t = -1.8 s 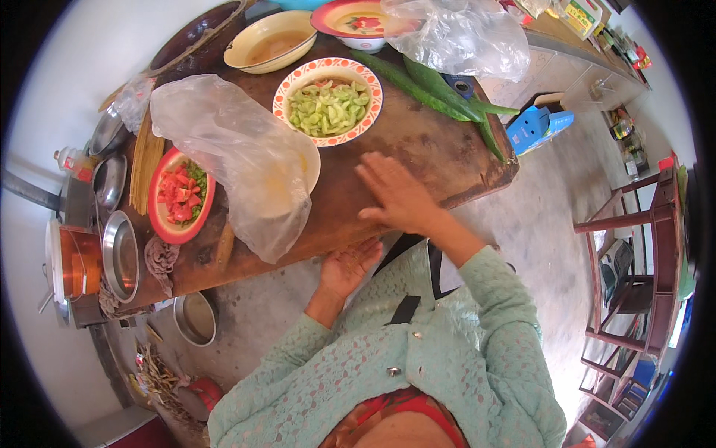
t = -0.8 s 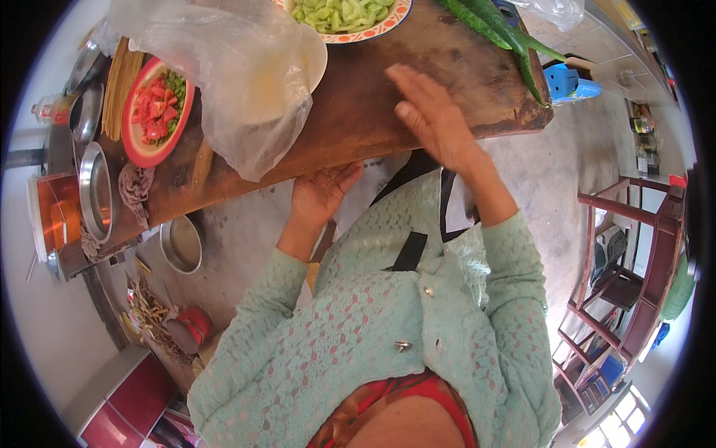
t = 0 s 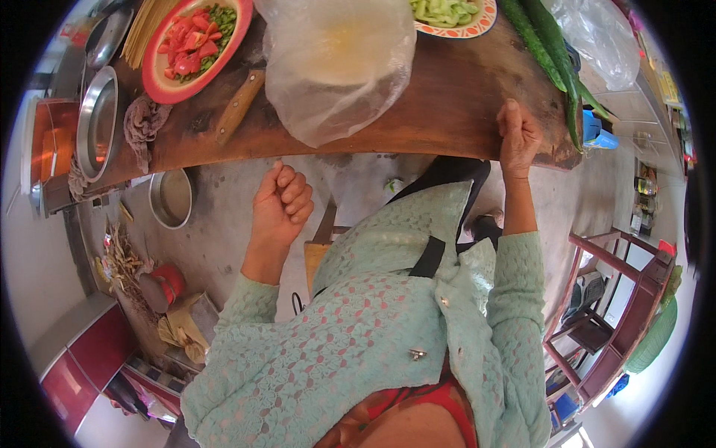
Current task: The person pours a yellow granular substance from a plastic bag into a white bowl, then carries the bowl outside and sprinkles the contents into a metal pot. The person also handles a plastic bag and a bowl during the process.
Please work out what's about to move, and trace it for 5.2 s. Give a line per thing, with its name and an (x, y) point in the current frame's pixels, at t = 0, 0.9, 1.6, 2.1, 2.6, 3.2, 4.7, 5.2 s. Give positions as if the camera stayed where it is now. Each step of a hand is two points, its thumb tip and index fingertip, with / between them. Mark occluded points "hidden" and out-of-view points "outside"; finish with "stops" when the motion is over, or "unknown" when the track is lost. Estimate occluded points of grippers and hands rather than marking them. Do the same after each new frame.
translucent plain plastic bag: (338, 62) (338, 62) outside outside outside outside outside outside
left hand: (277, 162)/(279, 186) (242, 138)/(252, 159) (245, 101)/(259, 130) (279, 46)/(297, 74) (328, 7)/(335, 15) (355, 41)/(343, 35) outside outside
right hand: (510, 101)/(502, 120) (470, 111)/(487, 94) outside outside outside outside (385, 25)/(379, 4) (388, 21)/outside

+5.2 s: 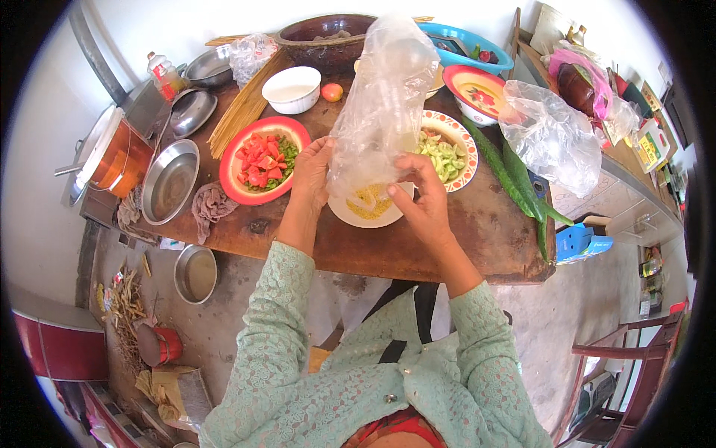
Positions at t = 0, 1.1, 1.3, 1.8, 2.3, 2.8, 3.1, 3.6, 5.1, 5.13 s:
translucent plain plastic bag: (378, 106) (426, 145) (421, 146) (435, 147) (418, 147) (402, 151) (386, 134) (399, 120) (391, 111) (392, 108)
left hand: (336, 140)/(339, 140) (349, 174)/(335, 158) (352, 168)/(331, 134) (358, 159)/(369, 143) (348, 146)/(345, 136) (322, 118)/(323, 119) (298, 101)/(301, 101) (314, 85)/(318, 88) (270, 58)/(282, 60) (269, 58)/(281, 60)
right hand: (393, 186)/(401, 165) (463, 125)/(451, 118) (462, 129)/(450, 122) (460, 137)/(448, 131) (448, 139)/(442, 130) (450, 145)/(445, 137) (456, 137)/(442, 132) (407, 134)/(413, 113) (433, 134)/(433, 125) (434, 134)/(435, 124)

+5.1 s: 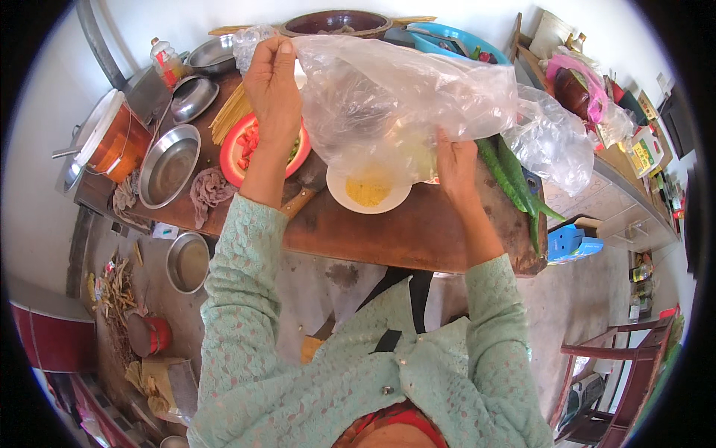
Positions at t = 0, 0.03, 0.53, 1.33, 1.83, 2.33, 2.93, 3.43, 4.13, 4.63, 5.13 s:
translucent plain plastic bag: (397, 101) (399, 99) (398, 114) (388, 127) (419, 126) (418, 111) (417, 104) (443, 179) (526, 258) (482, 251) (478, 253)
left hand: (287, 42)/(297, 46) (286, 42)/(296, 46) (291, 48)/(299, 54) (273, 48)/(287, 54) (364, 123)/(360, 103) (334, 85)/(337, 78) (302, 76)/(307, 74) (377, 145)/(381, 134) (499, 192)/(501, 174) (518, 149)/(512, 127) (521, 110)/(516, 102)
right hand: (436, 126)/(435, 118) (436, 126)/(437, 117) (437, 142)/(445, 125) (462, 139)/(451, 139) (485, 149)/(467, 147) (477, 135)/(475, 121) (448, 143)/(453, 124) (464, 198)/(476, 166) (542, 270)/(541, 256) (486, 268)/(501, 250) (489, 264)/(501, 249)

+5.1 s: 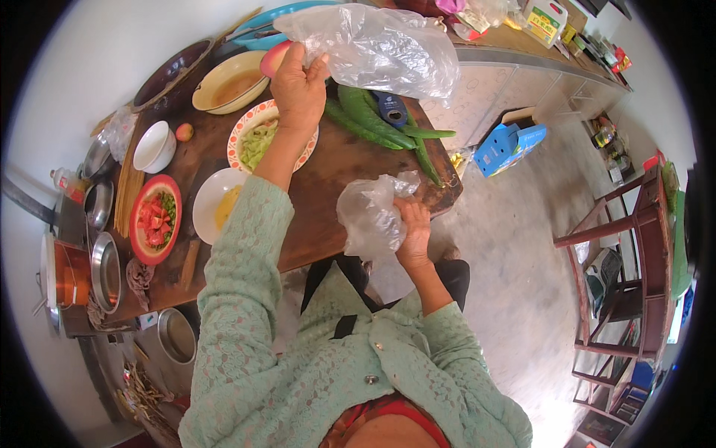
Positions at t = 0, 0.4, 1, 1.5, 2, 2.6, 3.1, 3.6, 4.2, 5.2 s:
translucent plain plastic bag: (373, 216) (521, 209) hidden hidden hidden hidden hidden hidden hidden hidden
clear plastic bag with blue print: (378, 50) (324, 39) (463, 137) (436, 144) (389, 150) (387, 180) (440, 100) (396, 107) (385, 136) (385, 136)
white bowl of yellow grains: (222, 206) (222, 206) (222, 206) (222, 206) (222, 206) (222, 206) (222, 206) (222, 206) (221, 216) (271, 307)
left hand: (323, 58)/(315, 54) (340, 122)/(346, 111) (406, 166)/(392, 117) (456, 245)/(453, 238) (439, 224)/(448, 218) (440, 221)/(450, 197) (335, 244)/(334, 238) (249, 255)/(245, 247) (229, 242)/(233, 226) (264, 327)/(269, 316)
right hand: (392, 220)/(395, 200) (493, 200)/(503, 184) (472, 165)/(489, 140) (473, 175)/(467, 150) (447, 194)/(436, 169) (432, 230)/(464, 163) (489, 115)/(490, 96) (391, 177)/(356, 136) (353, 248)/(334, 223) (281, 229)/(285, 187)

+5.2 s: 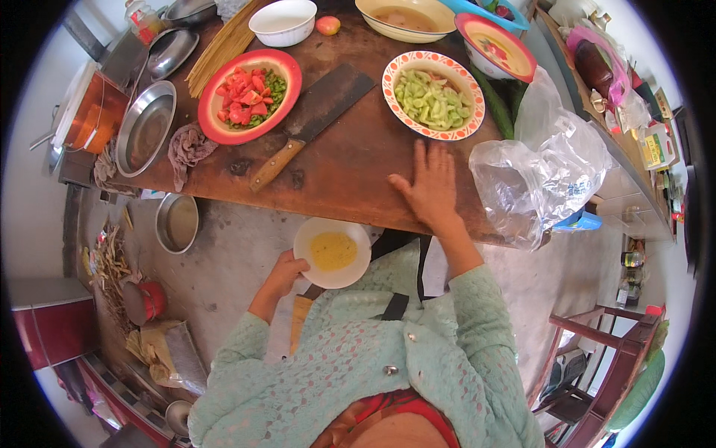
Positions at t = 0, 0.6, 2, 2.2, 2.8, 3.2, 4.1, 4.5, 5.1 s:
clear plastic bag with blue print: (539, 168) (539, 168) (539, 168) (539, 168) (539, 168) (539, 168) (506, 190) (513, 198) (579, 174)
white bowl of yellow grains: (332, 251) (328, 255) (325, 251) (336, 251) (331, 251) (317, 252) (330, 253) stops
right hand: (393, 181)/(421, 144) (345, 214)/(342, 173) (452, 263)/(469, 229) (464, 264)/(483, 234) (387, 175)/(415, 144) (382, 210)/(384, 177) (402, 233)/(394, 198) (459, 223)/(461, 191) (580, 192)/(582, 176)

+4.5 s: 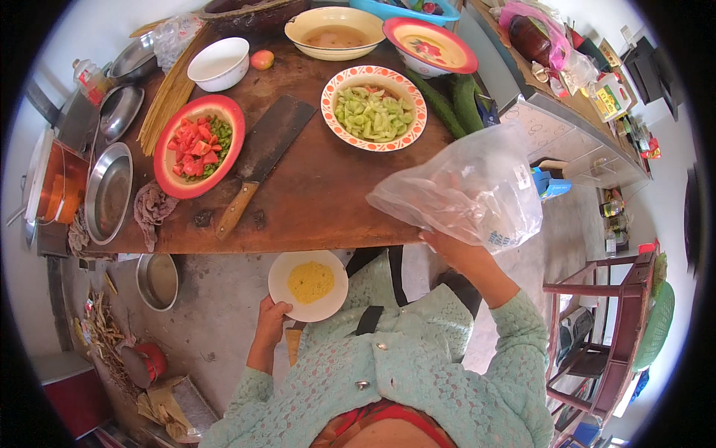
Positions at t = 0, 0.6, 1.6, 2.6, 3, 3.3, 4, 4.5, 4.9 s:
clear plastic bag with blue print: (470, 190) (534, 148) (501, 90) stops
white bowl of yellow grains: (308, 284) (310, 284) (316, 279) (328, 275) (297, 282) (286, 284) (273, 281) (279, 286) (306, 284)
left hand: (289, 306)/(293, 291) (290, 305)/(294, 289) (298, 298)/(301, 283) (307, 296)/(311, 280) (283, 306)/(284, 290) (274, 310)/(275, 294) (265, 308)/(265, 292) (274, 309)/(277, 293) (289, 305)/(292, 290)
right hand: (423, 227)/(417, 196) (538, 165)/(536, 149) (468, 216)/(481, 189) (372, 217)/(380, 173) (300, 200)/(303, 160) (276, 188)/(296, 142) (282, 273)/(264, 231) (296, 296)/(278, 274) (301, 259)/(293, 219)

